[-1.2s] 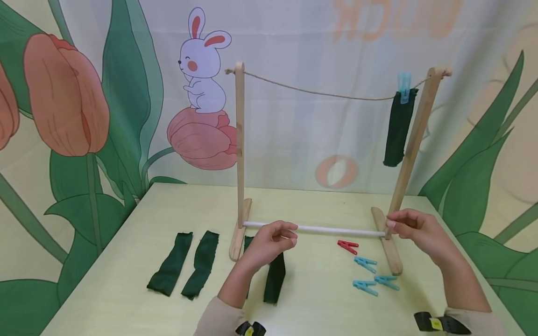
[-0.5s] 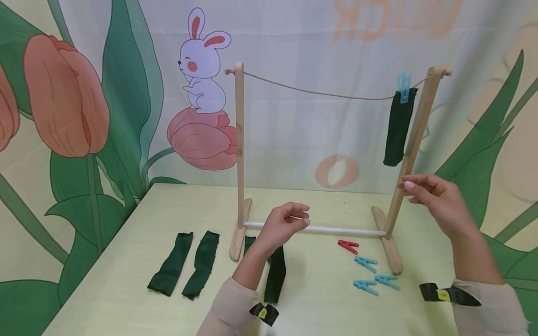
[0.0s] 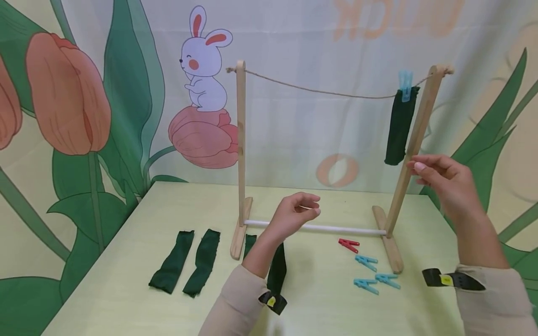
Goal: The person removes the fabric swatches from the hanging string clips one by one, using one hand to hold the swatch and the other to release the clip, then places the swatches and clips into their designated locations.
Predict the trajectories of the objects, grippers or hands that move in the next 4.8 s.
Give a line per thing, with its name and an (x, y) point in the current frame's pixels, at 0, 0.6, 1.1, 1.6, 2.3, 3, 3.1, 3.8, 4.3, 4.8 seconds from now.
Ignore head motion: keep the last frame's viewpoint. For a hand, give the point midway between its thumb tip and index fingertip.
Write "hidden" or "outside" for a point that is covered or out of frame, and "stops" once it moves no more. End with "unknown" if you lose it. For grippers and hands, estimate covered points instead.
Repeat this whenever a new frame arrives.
left hand: (316, 203) (325, 189) (334, 178) (345, 170) (364, 164) (374, 158) (373, 156) (379, 163) stops
right hand: (403, 164) (405, 142) (407, 121) (410, 99) (401, 83) (402, 83) (404, 82) (404, 86) stops

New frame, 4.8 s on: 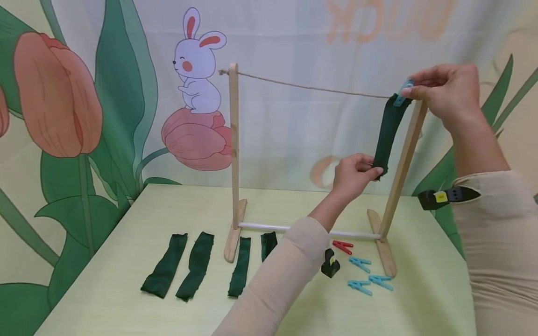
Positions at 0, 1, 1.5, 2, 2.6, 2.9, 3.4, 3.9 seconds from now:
dark green fabric swatch: (388, 135) (363, 196) (342, 212) (331, 227) (318, 231) (312, 240) (302, 254) (302, 265)
light blue clothespin: (403, 92) (428, 93) (417, 135) (404, 169) (383, 208) (375, 225) (361, 250) (349, 265)
left hand: (370, 167) (357, 191) (336, 207) (325, 219) (313, 226) (308, 235) (299, 254) (298, 273)
right hand: (394, 90) (421, 92) (413, 131) (401, 163) (380, 202) (371, 219) (357, 239) (349, 255)

